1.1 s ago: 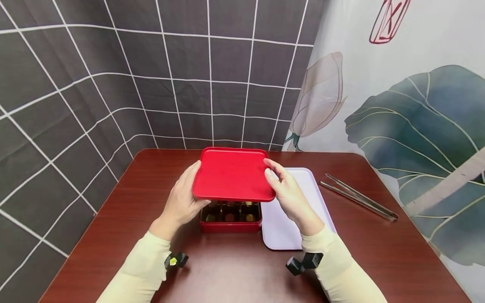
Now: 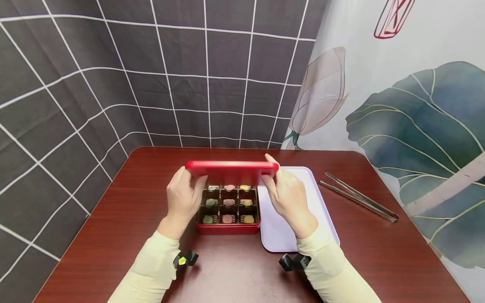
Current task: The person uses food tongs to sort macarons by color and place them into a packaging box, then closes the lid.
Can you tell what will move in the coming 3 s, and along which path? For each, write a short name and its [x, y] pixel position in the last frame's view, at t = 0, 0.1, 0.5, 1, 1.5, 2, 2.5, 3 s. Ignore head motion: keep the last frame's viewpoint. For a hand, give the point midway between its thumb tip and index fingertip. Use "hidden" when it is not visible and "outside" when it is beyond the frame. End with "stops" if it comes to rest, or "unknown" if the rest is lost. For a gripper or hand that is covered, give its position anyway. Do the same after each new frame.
red square tin lid: [232, 169] [234, 178] [234, 185] [229, 194] stops
left hand: [205, 174] [207, 175] [208, 169] [208, 178] [208, 182] [207, 184] [211, 175] [224, 173]
right hand: [268, 169] [270, 173] [267, 162] [256, 175] [255, 177] [254, 179] [254, 174] [246, 170]

